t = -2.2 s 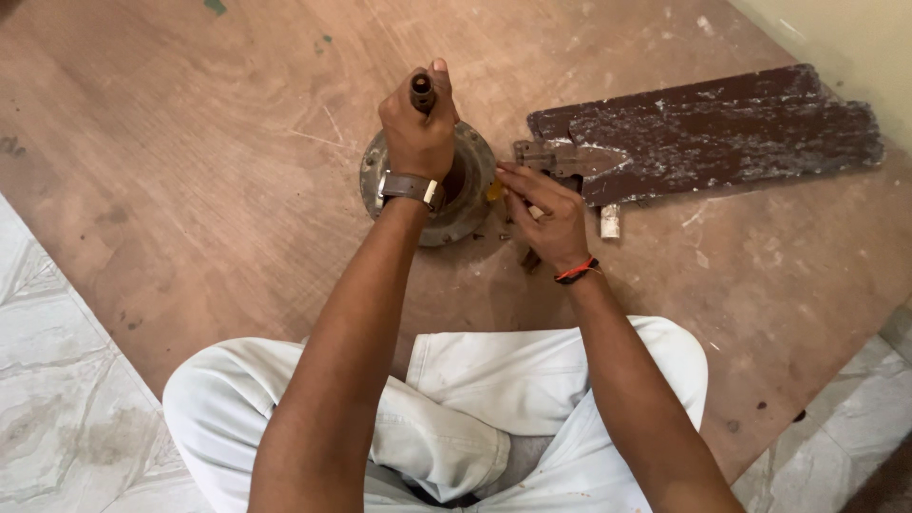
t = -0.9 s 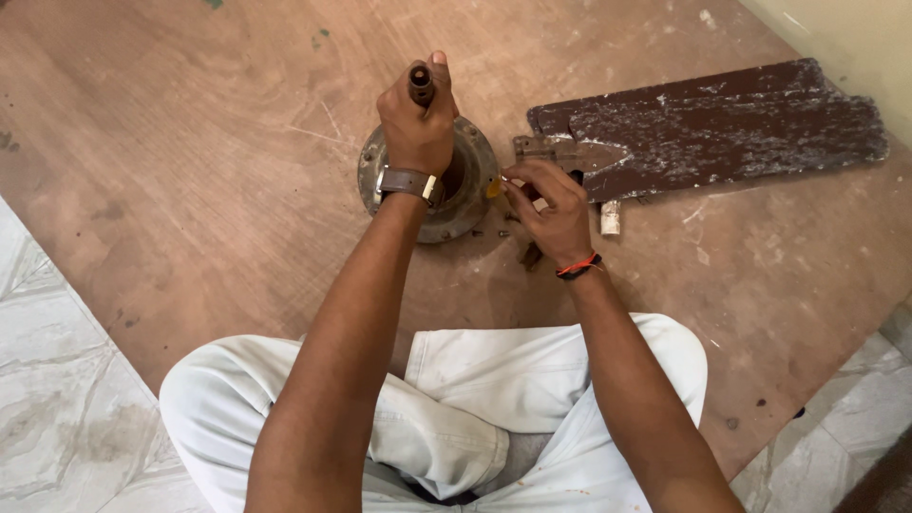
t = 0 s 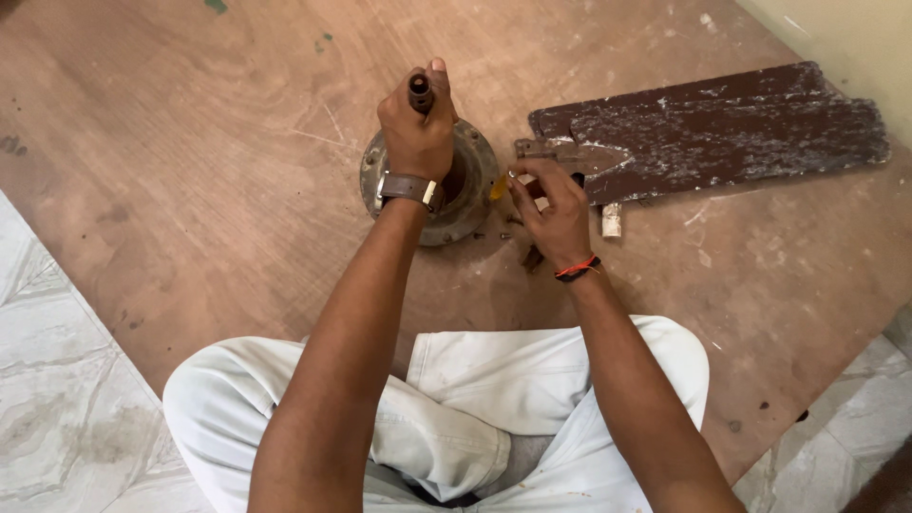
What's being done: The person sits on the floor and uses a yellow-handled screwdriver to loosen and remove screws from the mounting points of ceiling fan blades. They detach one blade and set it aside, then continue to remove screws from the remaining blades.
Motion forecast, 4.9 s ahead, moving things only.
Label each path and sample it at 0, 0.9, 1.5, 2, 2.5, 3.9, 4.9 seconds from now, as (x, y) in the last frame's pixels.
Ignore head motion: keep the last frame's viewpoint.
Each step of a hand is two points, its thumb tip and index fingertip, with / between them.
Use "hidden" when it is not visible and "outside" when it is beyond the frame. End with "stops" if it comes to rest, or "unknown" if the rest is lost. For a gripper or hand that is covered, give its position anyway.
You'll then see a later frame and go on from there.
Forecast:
right hand: (514, 182)/(517, 168) (513, 185)/(508, 170) (510, 186)/(510, 173) (511, 187)/(509, 173) (510, 190)/(510, 180) (508, 187)/(511, 177) (512, 204)/(513, 197)

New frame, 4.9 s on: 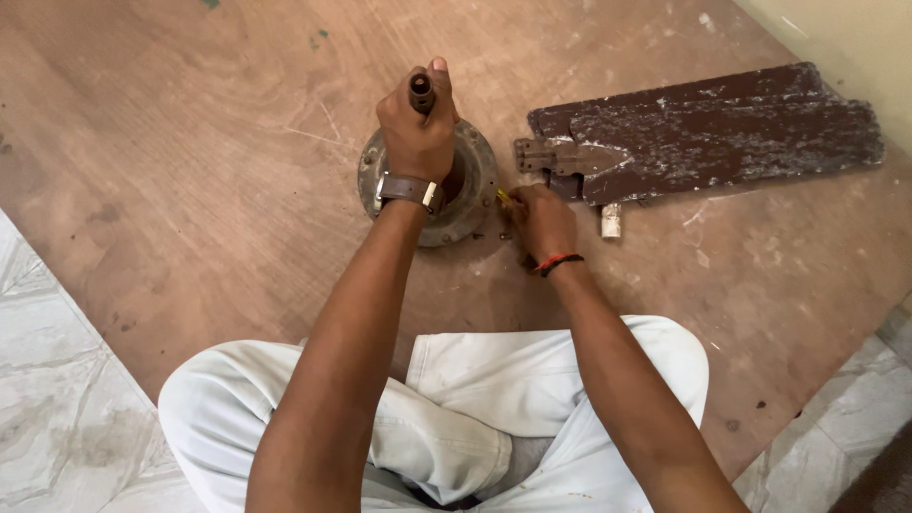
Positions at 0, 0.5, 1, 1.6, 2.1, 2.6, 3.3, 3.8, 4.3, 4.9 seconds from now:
yellow-handled screwdriver: (503, 197) (508, 185) (521, 157) (518, 163) (509, 177) (504, 181) (497, 187) stops
right hand: (512, 204)/(513, 197) (509, 210)/(510, 206) (538, 181)/(532, 158) (517, 188)/(524, 153) (503, 189)/(511, 175) (502, 193)/(509, 179) (495, 198)/(505, 146) (506, 193)/(495, 154) (508, 186)/(521, 168) (505, 191)/(509, 175)

